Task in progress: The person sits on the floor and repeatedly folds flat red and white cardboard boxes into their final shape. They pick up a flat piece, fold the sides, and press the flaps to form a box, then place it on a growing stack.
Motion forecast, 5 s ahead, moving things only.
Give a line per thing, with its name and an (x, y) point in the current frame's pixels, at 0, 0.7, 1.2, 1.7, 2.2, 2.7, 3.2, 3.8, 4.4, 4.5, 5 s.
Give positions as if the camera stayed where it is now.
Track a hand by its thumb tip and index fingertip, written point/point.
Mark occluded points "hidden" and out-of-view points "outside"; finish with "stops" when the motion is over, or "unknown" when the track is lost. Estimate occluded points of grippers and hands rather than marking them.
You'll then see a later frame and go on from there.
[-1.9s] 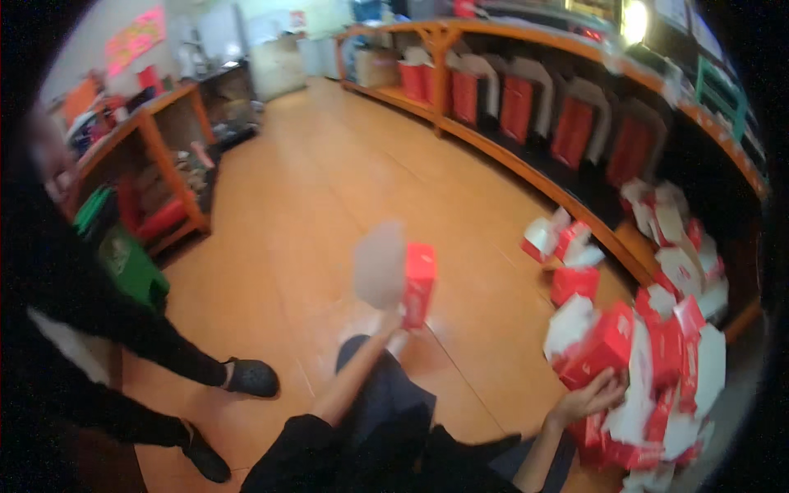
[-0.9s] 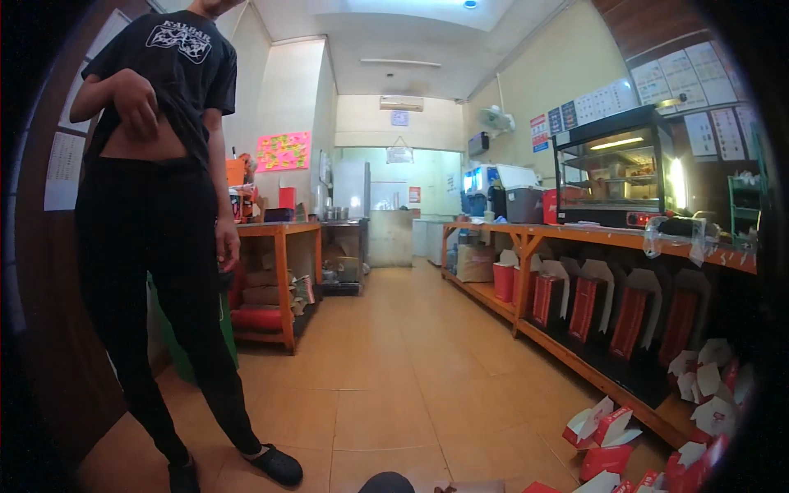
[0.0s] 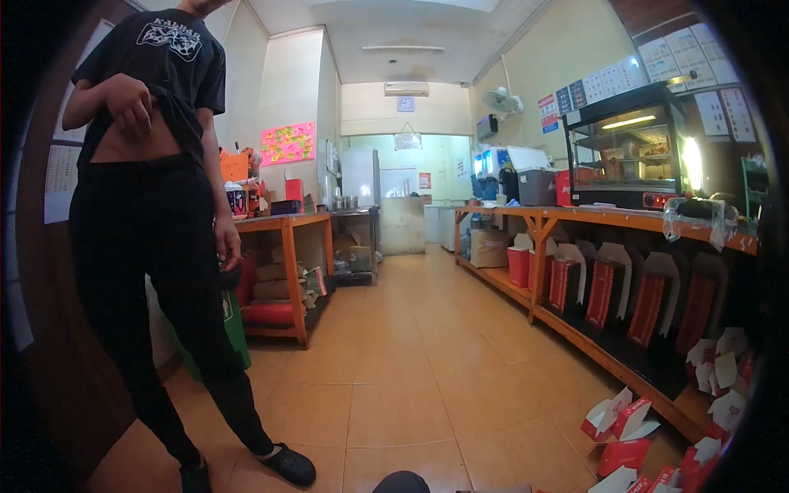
stack of nested red and white cardboard boxes: hidden outside (503, 491) (511, 488) (520, 492) (517, 491) (520, 492) outside outside stops
left hand: outside/(472, 481) outside outside outside outside outside outside outside (497, 492)/outside outside outside
right hand: outside outside outside/(474, 491) (471, 492)/(479, 486) outside/(489, 491) outside outside outside outside stops

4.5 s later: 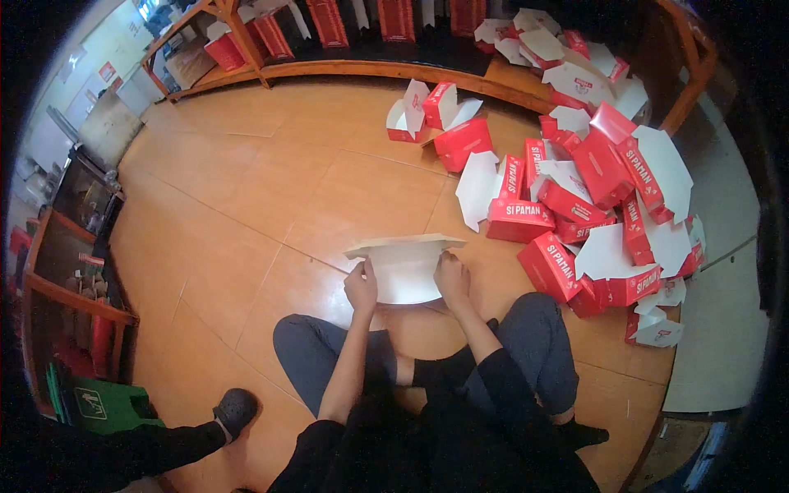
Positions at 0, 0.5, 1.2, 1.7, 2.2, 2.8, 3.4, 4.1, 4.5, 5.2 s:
stack of nested red and white cardboard boxes: (406, 267) (403, 271) hidden hidden (346, 246) (360, 254) (382, 244) (378, 245) (379, 258) (393, 266)
red and white cardboard box: (489, 186) (489, 186) hidden hidden hidden (401, 259) (379, 248) (377, 249) (377, 262) (394, 272)
left hand: (369, 260)/(368, 267) (367, 265)/(366, 269) (363, 283)/(354, 277) (362, 281)/(348, 273) (365, 283)/(346, 273) (360, 285)/(342, 269) (369, 286)/(355, 277) (381, 294)/(347, 275) (361, 285)/(344, 271) (359, 277)/(354, 270)
right hand: (442, 260)/(444, 258) (439, 260)/(442, 260) (457, 192)/(459, 190) (440, 235)/(443, 232) (426, 267)/(429, 263) (381, 289)/(390, 291) (358, 284)/(355, 267) (355, 285)/(357, 274) (403, 241)/(415, 227) (430, 259)/(433, 258)

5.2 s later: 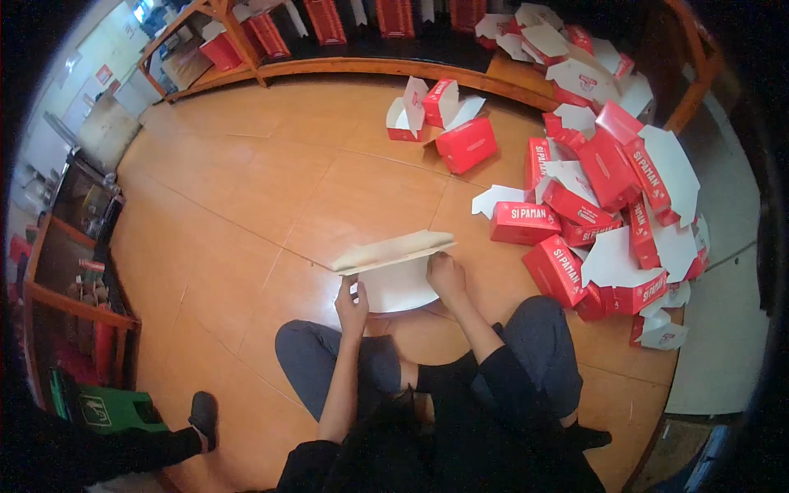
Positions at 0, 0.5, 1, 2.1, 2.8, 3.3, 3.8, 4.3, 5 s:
stack of nested red and white cardboard boxes: (396, 271) (397, 278) hidden (367, 243) (373, 228) (385, 224) (397, 237) (403, 245) (393, 241)
left hand: (360, 282)/(356, 275) (371, 299)/(362, 298) (375, 276)/(362, 268) (379, 278)/(367, 268) (379, 280)/(367, 271) (380, 283)/(368, 275) (389, 288)/(377, 281) (393, 291)/(377, 281) (400, 289)/(390, 279)
right hand: (433, 262)/(436, 262) (476, 216)/(480, 217) (459, 202)/(464, 206) (368, 329)/(367, 313) (366, 287)/(366, 277) (367, 287)/(366, 278) (375, 284)/(377, 278) (376, 284)/(380, 281) (370, 283)/(367, 276)

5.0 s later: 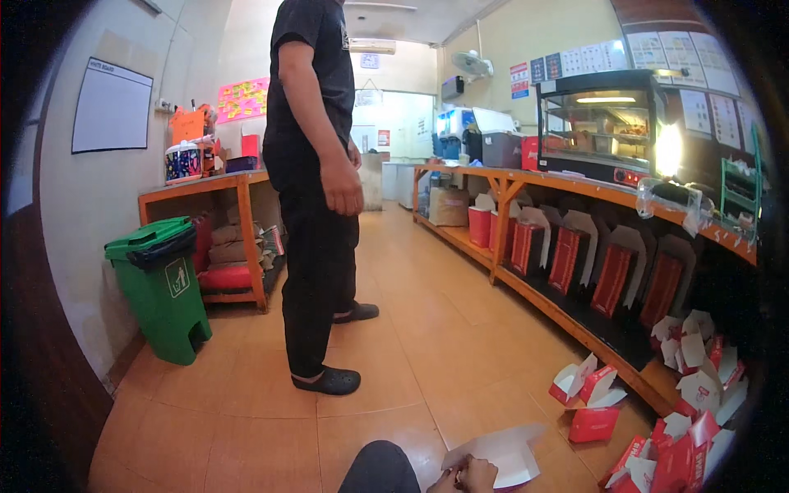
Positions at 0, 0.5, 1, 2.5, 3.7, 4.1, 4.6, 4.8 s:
stack of nested red and white cardboard boxes: (499, 456) (484, 467) (490, 471) (494, 481) (499, 482) stops
left hand: (470, 489)/(469, 478) (459, 484)/(458, 462) (456, 478)/(455, 464) (459, 490)/(465, 466) (461, 492)/(465, 473) outside/(466, 476) outside/(463, 479) outside/(459, 479)
right hand: (461, 469)/(464, 464) (509, 466)/(518, 467) (522, 472)/(526, 469) (532, 480)/(533, 479) (532, 482)/(538, 475) (533, 480)/(541, 476) (467, 482)/(481, 479) (463, 483)/(477, 478)

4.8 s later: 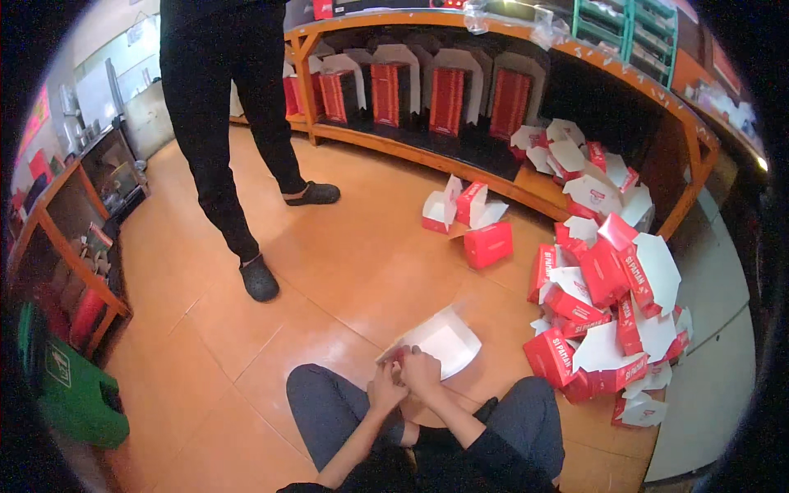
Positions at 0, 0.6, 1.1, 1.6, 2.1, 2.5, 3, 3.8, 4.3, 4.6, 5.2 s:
left hand: (410, 381)/(392, 358) (416, 375)/(399, 351) (420, 375)/(398, 353) (410, 371)/(395, 349) (397, 327)/(388, 332) (397, 332)/(391, 338) (398, 340)/(401, 343) (396, 337)/(405, 338) (396, 340)/(405, 347) (393, 344)/(401, 354) (393, 345)/(403, 356)
right hand: (398, 362)/(408, 350) (404, 363)/(407, 359) (400, 359)/(408, 355) (419, 345)/(431, 335) (466, 341)/(470, 335) (466, 346)/(469, 340) (464, 346)/(472, 341) (452, 352)/(458, 336) (405, 357)/(406, 344) (399, 357)/(405, 344) (421, 349)/(424, 338)

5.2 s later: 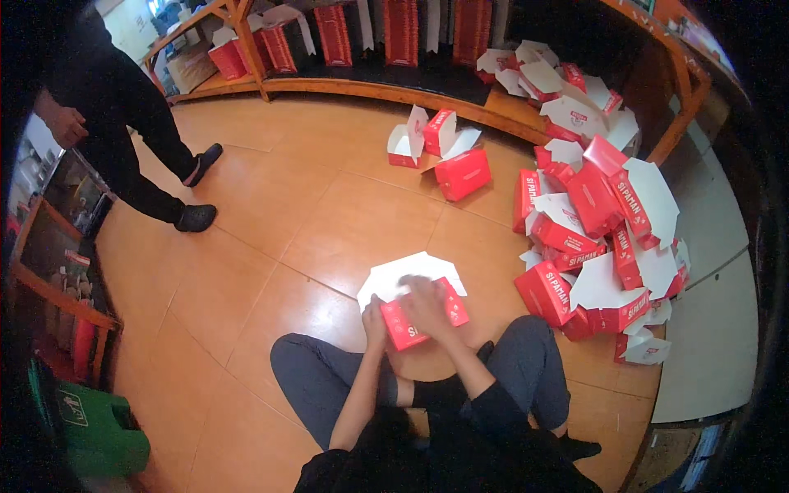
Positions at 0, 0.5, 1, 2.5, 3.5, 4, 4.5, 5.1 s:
stack of nested red and white cardboard boxes: (414, 299) (415, 302) (415, 303) (409, 305) (408, 304) (409, 305) (409, 302) (403, 322)
red and white cardboard box: (646, 203) (646, 203) (646, 203) (646, 203) (646, 203) (645, 204) (662, 204) (410, 314)
left hand: (374, 297)/(387, 307) (376, 302)/(388, 310) (370, 300)/(385, 307) (371, 295)/(366, 297) (366, 297)/(370, 299) (379, 322)/(369, 310) (383, 322)/(382, 306) (395, 326)/(388, 312)
right hand: (402, 299)/(404, 287) (444, 284)/(445, 288) (444, 279)/(446, 292) (448, 283)/(451, 282) (450, 283)/(448, 285) (635, 228)/(641, 223) (638, 231)/(639, 226) (439, 304)/(435, 291)

